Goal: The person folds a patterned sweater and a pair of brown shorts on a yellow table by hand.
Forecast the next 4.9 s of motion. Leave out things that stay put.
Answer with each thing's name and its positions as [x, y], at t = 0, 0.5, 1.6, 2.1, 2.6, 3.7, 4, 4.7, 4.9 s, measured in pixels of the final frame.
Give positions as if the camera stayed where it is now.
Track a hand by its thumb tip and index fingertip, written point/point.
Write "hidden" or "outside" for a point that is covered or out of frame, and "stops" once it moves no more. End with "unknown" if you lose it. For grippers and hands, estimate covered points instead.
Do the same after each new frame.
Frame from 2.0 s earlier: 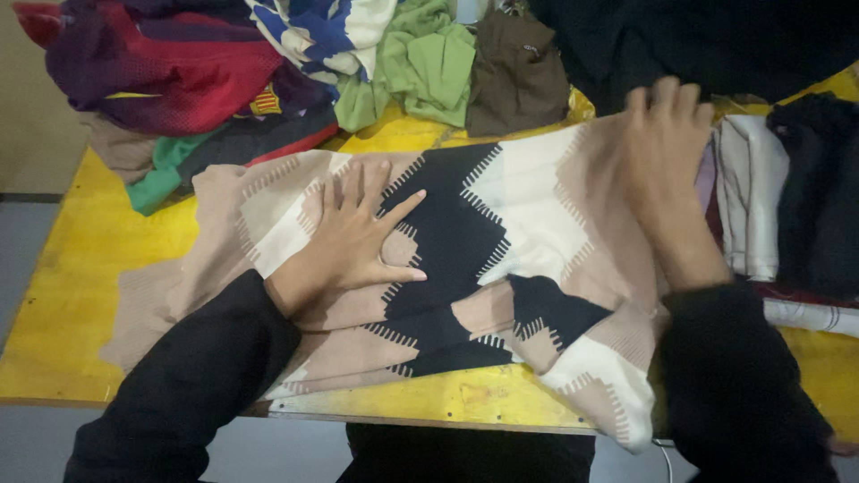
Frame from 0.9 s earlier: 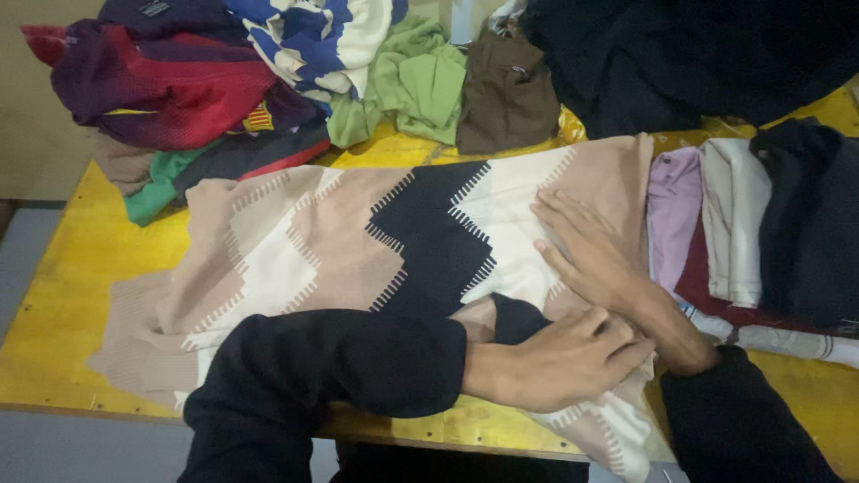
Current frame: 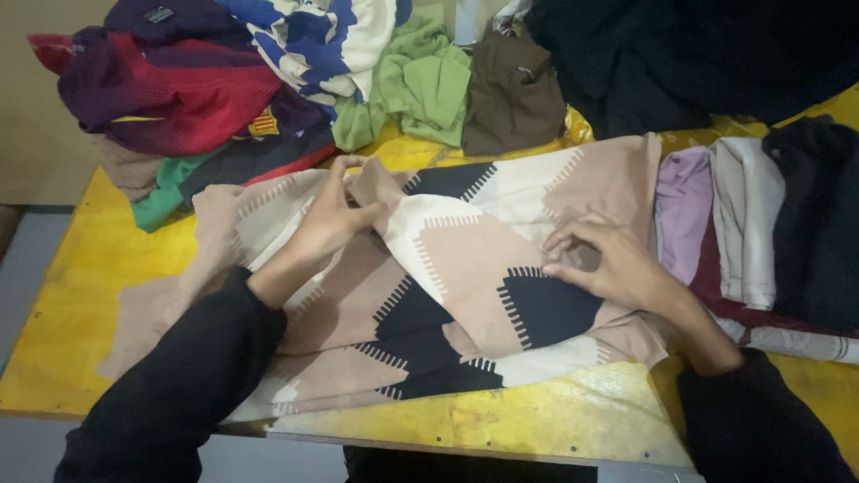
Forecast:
pink, white and black zigzag sweater: [409, 284] [409, 282] [413, 287] [419, 288] [416, 285] [408, 293] [400, 305] stops
left hand: [388, 204]/[372, 164] [319, 163]/[304, 148] [364, 207]/[355, 189] [321, 257]/[317, 200] [234, 253]/[225, 241] [418, 317]/[439, 270] [341, 310]/[348, 259] [227, 307]/[192, 295] [205, 299]/[190, 257]
right hand: [548, 274]/[550, 252] [559, 249]/[563, 238] [593, 210]/[594, 206] [608, 210]/[612, 201] [582, 167]/[594, 154] [543, 234]/[548, 179] [532, 259]/[534, 204] [525, 268]/[529, 212] [523, 270]/[527, 213]

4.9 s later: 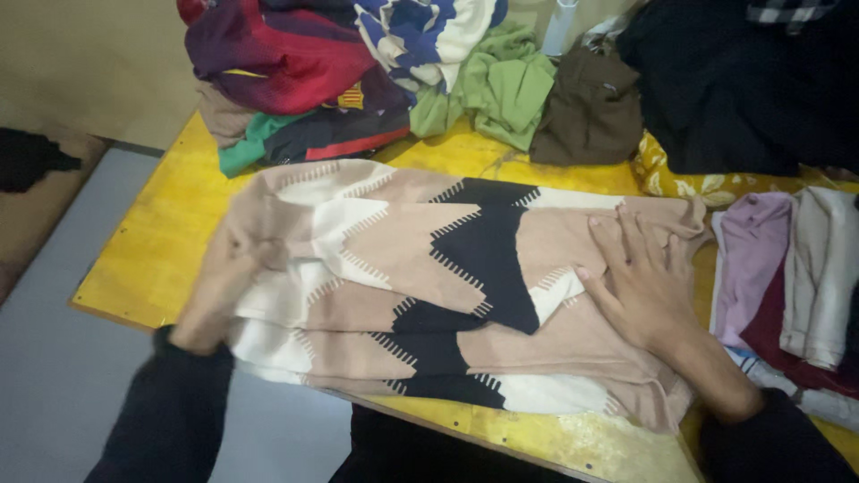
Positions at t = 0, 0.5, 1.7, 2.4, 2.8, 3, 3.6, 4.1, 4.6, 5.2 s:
pink, white and black zigzag sweater: [454, 293] [474, 291] [506, 318] [507, 310] [505, 305] [504, 306] [511, 231] [508, 228] [509, 240] [510, 253]
left hand: [272, 248]/[264, 207] [347, 225]/[344, 154] [435, 354]/[441, 295] [395, 348]/[437, 302] [392, 343]/[459, 340] [424, 353]/[466, 363] [423, 240]/[410, 206] [500, 258]/[483, 182] [477, 307]/[469, 213] [459, 254]/[456, 201]
right hand: [582, 276]/[596, 221] [581, 281]/[579, 239] outside/[488, 374] [617, 358]/[555, 322] [619, 371]/[551, 323] [615, 360]/[559, 319] [621, 247]/[622, 234] [552, 229]/[555, 183] [577, 246]/[576, 196] [562, 239]/[569, 186]

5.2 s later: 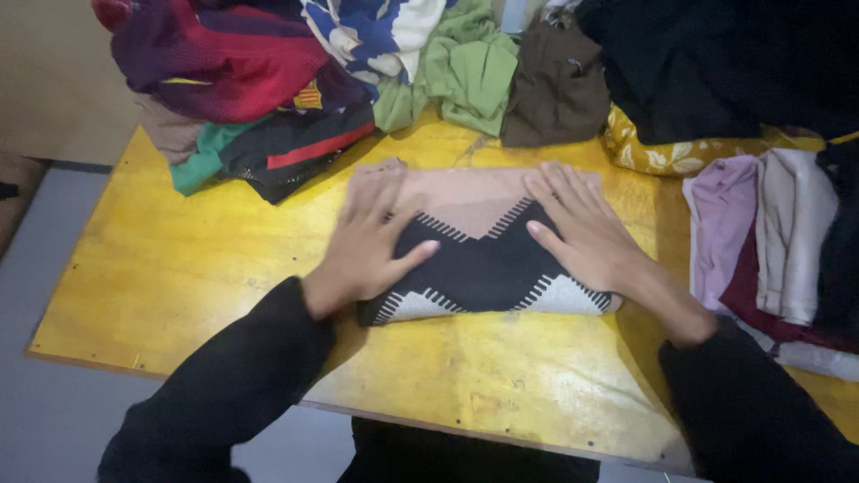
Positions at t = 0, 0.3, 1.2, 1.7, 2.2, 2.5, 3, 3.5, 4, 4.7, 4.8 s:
pink, white and black zigzag sweater: [481, 244] [475, 245] [485, 243] [543, 284] [535, 286] [534, 278] [540, 270] [530, 311] [531, 355] [537, 257] [536, 262]
left hand: [430, 250]/[422, 196] [422, 248]/[408, 203] [458, 254]/[456, 190] [478, 279]/[477, 210] [489, 339]/[497, 261] [426, 262]/[429, 208] [476, 236]/[459, 181] [473, 269]/[452, 219] [456, 311]/[464, 272] [458, 320]/[492, 253] [467, 345]/[483, 270]
right hand: [531, 226]/[533, 172] [516, 225]/[532, 182] [564, 254]/[553, 202] [584, 259]/[576, 204] [563, 318]/[538, 259] [605, 256]/[609, 196] [595, 235]/[599, 191] [587, 296]/[594, 234] [590, 336]/[583, 288] [596, 335]/[587, 291] [583, 355]/[582, 296]

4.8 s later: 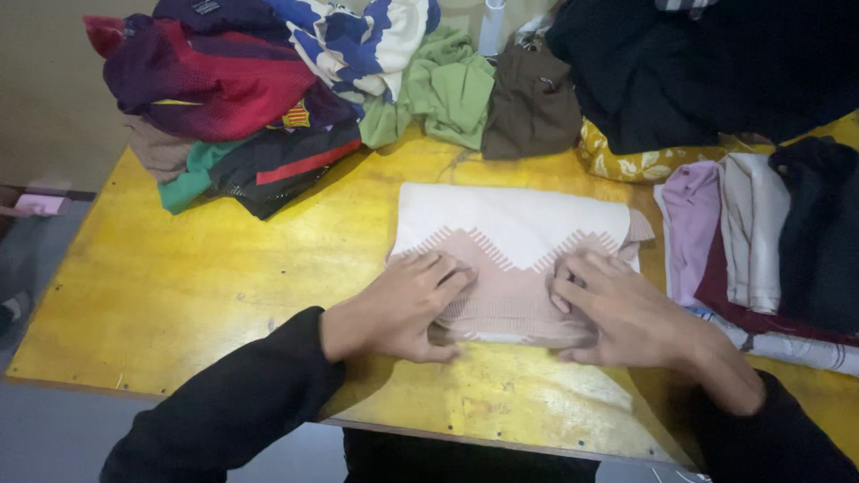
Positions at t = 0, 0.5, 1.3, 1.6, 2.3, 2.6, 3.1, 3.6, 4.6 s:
left hand: [454, 347]/[467, 275] [486, 311]/[502, 208] [515, 312]/[508, 217] [512, 323]/[509, 218] [516, 321]/[513, 219] [516, 323]/[511, 217] [517, 323]/[513, 218] [476, 239]/[448, 175] [500, 322]/[492, 283]
right hand: [565, 353]/[561, 298] [520, 281]/[515, 218] [554, 260]/[549, 204] [559, 250]/[566, 196] [535, 290]/[524, 229] [573, 244]/[582, 190] [542, 272]/[543, 215] [541, 258]/[557, 196] [561, 248]/[552, 197]

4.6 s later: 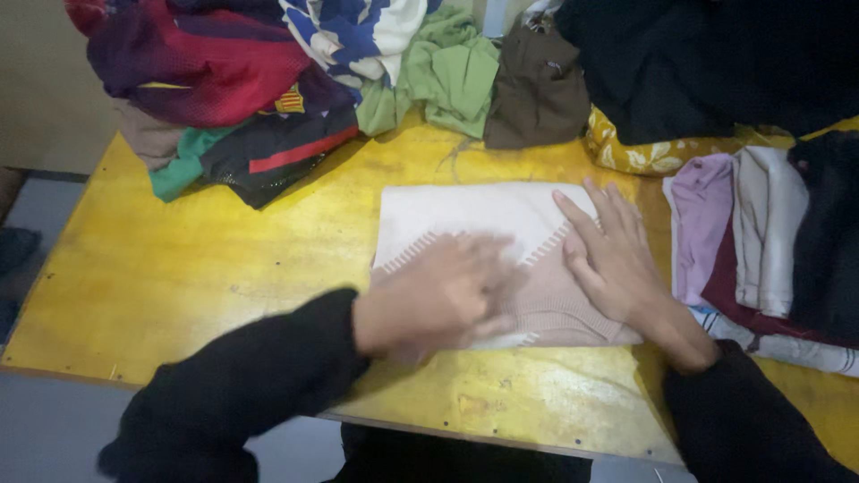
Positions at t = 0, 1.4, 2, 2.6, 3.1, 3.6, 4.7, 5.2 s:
pink, white and black zigzag sweater: [510, 266] [519, 294] [524, 261] stops
left hand: [503, 328]/[495, 287] [499, 382]/[539, 294] [496, 330]/[537, 251] [510, 374]/[555, 282] [503, 291]/[482, 196] [501, 295]/[493, 202] [495, 313]/[532, 251] [499, 309]/[515, 231]
right hand: [567, 252]/[559, 199] [583, 230]/[591, 195] [560, 250]/[566, 195] [567, 249]/[580, 189] [581, 255]/[580, 192] [599, 233]/[612, 179] [580, 235]/[607, 172] [577, 236]/[607, 184]

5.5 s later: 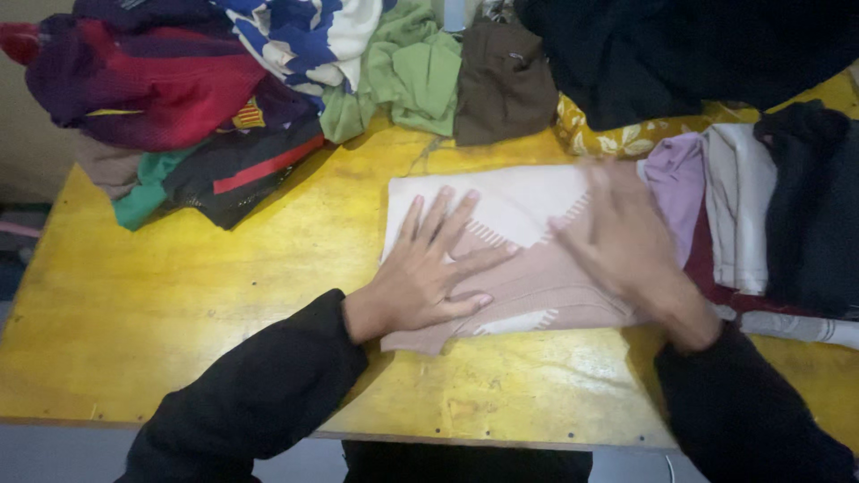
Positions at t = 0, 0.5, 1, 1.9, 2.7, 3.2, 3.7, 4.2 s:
pink, white and black zigzag sweater: [511, 252] [516, 251] [510, 250] [486, 303] [473, 325] [478, 329] [479, 330] [486, 326]
left hand: [487, 301]/[510, 248] [487, 313]/[511, 252] [494, 318]/[503, 243] [460, 328]/[483, 272] [477, 247]/[510, 231] [513, 215]/[529, 189] [510, 203]/[519, 187] [515, 324]/[522, 226]
right hand: [555, 225]/[579, 169] [569, 227]/[575, 170] [563, 232]/[550, 181] [527, 275]/[516, 237] [545, 234]/[532, 209] [554, 211]/[554, 159] [549, 242]/[540, 228] [558, 250]/[555, 225]

